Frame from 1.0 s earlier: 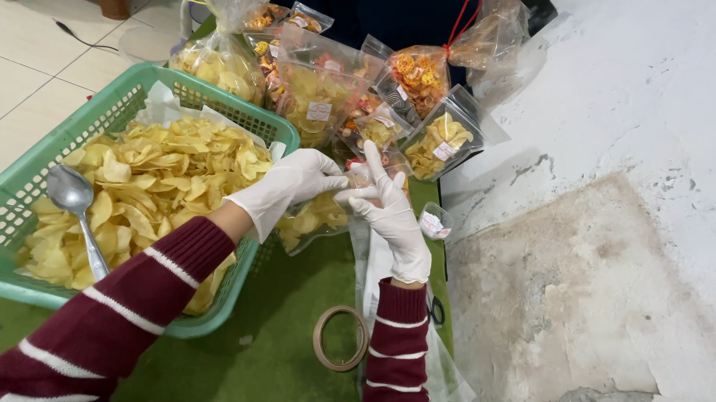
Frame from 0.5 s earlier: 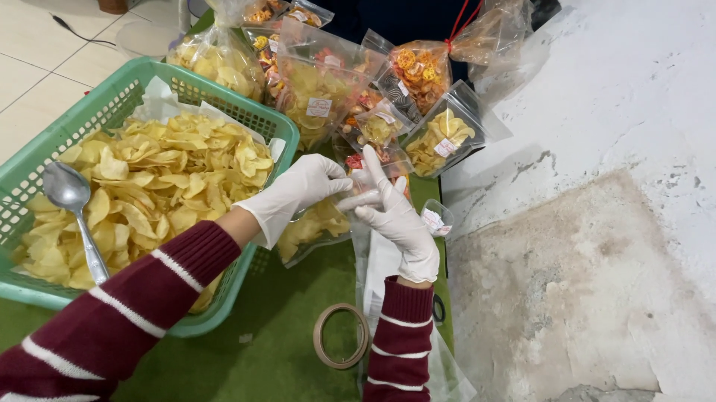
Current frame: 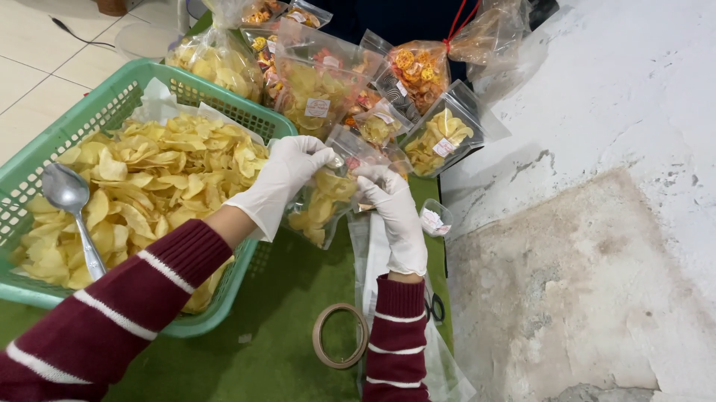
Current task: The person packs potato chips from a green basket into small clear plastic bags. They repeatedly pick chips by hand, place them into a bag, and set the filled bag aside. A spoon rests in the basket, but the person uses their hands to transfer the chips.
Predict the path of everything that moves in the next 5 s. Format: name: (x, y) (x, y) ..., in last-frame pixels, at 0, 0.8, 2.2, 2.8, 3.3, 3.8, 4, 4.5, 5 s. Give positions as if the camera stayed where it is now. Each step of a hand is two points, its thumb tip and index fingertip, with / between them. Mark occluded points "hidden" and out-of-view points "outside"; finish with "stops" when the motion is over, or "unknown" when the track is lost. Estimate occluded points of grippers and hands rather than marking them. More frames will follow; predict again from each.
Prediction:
left hand: (336, 155)/(332, 157) (347, 185)/(345, 164) (346, 165)/(347, 156) (336, 185)/(333, 176) (327, 164)/(327, 161) (322, 147)/(318, 139) (322, 148)/(317, 139) (320, 167)/(314, 158) (324, 161)/(320, 153)
right hand: (357, 180)/(356, 170) (345, 175)/(359, 165) (360, 169)/(370, 160) (355, 173)/(362, 167) (366, 164)/(385, 154) (366, 169)/(370, 169) (366, 171)/(368, 170) (345, 188)/(353, 182) (347, 188)/(354, 187)

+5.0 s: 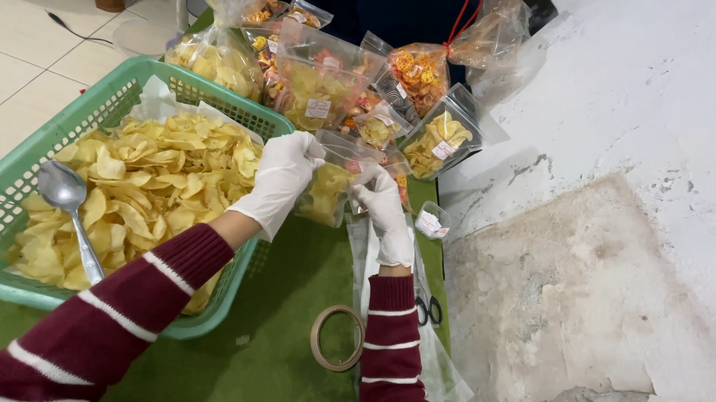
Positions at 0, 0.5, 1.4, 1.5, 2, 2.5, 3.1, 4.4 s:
small clear plastic bag of potato chips: (332, 181) (337, 178) (357, 180) (359, 180) (348, 192) (337, 191) stops
left hand: (326, 162)/(321, 153) (338, 155)/(337, 149) (382, 131)/(364, 92) (361, 144)/(342, 108) (339, 168)/(337, 164) (329, 161)/(330, 157) (333, 178)/(331, 176) (347, 174)/(352, 169)
right hand: (348, 189)/(356, 188) (371, 170)/(377, 171) (370, 172)/(366, 173) (375, 174)/(374, 176) (362, 174)/(368, 183) (351, 183)/(359, 177) (350, 191)/(359, 187) (358, 175)/(364, 177)

